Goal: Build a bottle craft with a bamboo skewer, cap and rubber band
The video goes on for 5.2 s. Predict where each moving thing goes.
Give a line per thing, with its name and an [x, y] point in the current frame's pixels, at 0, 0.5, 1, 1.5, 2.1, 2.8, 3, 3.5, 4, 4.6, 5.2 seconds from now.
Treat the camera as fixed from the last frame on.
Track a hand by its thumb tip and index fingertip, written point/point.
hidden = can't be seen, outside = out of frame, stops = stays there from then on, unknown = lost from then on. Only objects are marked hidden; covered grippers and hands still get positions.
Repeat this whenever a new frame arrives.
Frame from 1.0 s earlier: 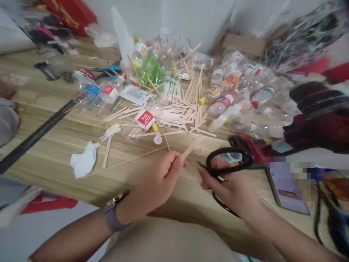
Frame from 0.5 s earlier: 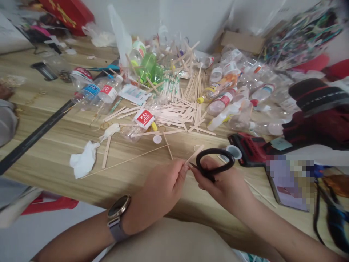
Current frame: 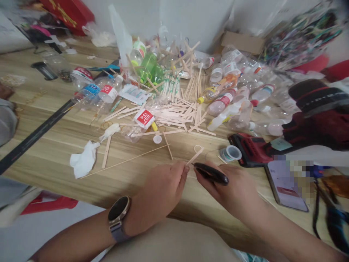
black scissors: [206, 173] [205, 172] [208, 178] [205, 173] [209, 187] [205, 176] [207, 177] [223, 184] [211, 180] [206, 181] [203, 180]
flat wooden popsicle stick: [191, 160] [191, 160] [191, 161] [190, 162] [188, 157] [178, 146] [180, 148] [195, 175] [190, 163] stops
left hand: [187, 168]/[183, 177] [188, 168]/[185, 177] [180, 174]/[184, 178] [179, 173]/[183, 178] [176, 168]/[180, 170] [171, 156]/[174, 150] [176, 153]/[178, 160] [184, 176]/[193, 185] [183, 166]/[187, 177] [183, 170]/[185, 179] [182, 175]/[183, 182]
right hand: [199, 172]/[203, 175] [196, 169]/[198, 172] [192, 169]/[198, 181] [192, 168]/[197, 178] [189, 163]/[194, 177] [191, 165]/[201, 183] [193, 167]/[203, 185] [206, 171]/[212, 188] [197, 169]/[207, 186] [191, 173]/[202, 188] [191, 175]/[204, 190]

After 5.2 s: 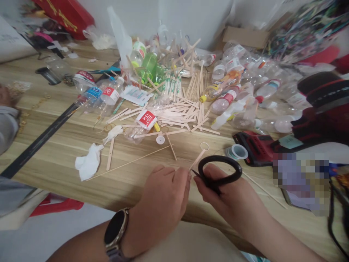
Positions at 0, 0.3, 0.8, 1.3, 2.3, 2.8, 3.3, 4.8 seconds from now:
black scissors: [209, 182] [208, 182] [210, 188] [219, 176] [202, 181] [202, 178] [211, 183] [208, 180]
flat wooden popsicle stick: [194, 164] [193, 166] [190, 158] [189, 156] [189, 138] [185, 140] stops
bamboo skewer with wooden crosspiece: [131, 162] [131, 162] [131, 162] [131, 162] [131, 162] [131, 162] [131, 162] [148, 153]
left hand: [187, 177]/[188, 183] [186, 178]/[185, 187] [178, 167]/[185, 159] [184, 154]/[181, 166] [188, 150]/[192, 139] unknown
right hand: [196, 177]/[210, 192] [197, 177]/[202, 186] [195, 171]/[204, 186] [206, 163]/[214, 183] [204, 165]/[209, 176] [211, 161]/[209, 170] [215, 164]/[214, 170] [239, 149]/[225, 140]

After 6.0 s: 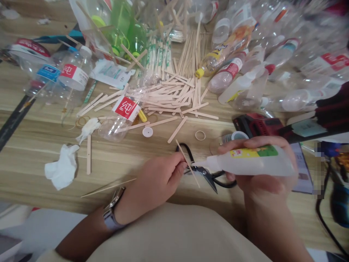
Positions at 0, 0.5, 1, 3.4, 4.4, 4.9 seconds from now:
white glue bottle with yellow-green label: [255, 161] hidden hidden [243, 177] [240, 180] [244, 181]
left hand: [184, 163]/[183, 172] [184, 164]/[183, 174] [185, 167]/[183, 175] [186, 167]/[182, 177] stops

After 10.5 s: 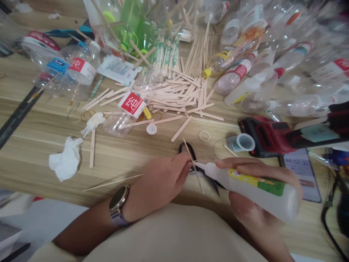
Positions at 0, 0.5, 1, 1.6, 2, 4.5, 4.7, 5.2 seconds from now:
bamboo skewer with wooden crosspiece: [140, 175] [140, 175] [139, 174] [140, 174] [140, 174] [139, 176] [139, 177] [137, 181]
white glue bottle with yellow-green label: [256, 186] [261, 191] [255, 190] [254, 190] [257, 191] [262, 173] [263, 171] [262, 164]
right hand: [218, 184]/[238, 174] [219, 185]/[242, 176] [219, 184]/[241, 176] [218, 184]/[237, 175] [220, 187]/[237, 177] [248, 187]/[248, 157] [240, 176]/[246, 156] [248, 172]/[248, 156]

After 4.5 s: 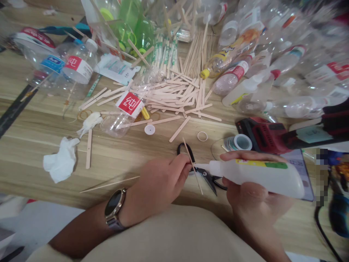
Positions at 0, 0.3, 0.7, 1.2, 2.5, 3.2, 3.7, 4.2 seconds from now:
bamboo skewer with wooden crosspiece: [137, 177] [137, 178] [135, 182] [126, 199] hidden [122, 207] [123, 203] [125, 204]
white glue bottle with yellow-green label: [259, 174] [260, 172] [260, 166] [272, 179] [274, 175] [273, 174] [277, 177] [279, 176]
left hand: [187, 166]/[187, 168] [188, 166]/[188, 167] [186, 168]/[188, 172] [185, 176]/[185, 185] [191, 187]/[186, 206] [187, 185]/[188, 195] [183, 183]/[187, 191] [186, 184]/[189, 195]
right hand: [246, 188]/[245, 158] [238, 177]/[244, 157] [246, 173]/[246, 157] [253, 194]/[248, 162] [272, 191]/[253, 160] [268, 187]/[252, 160] [280, 193]/[256, 160] [275, 192]/[257, 160]

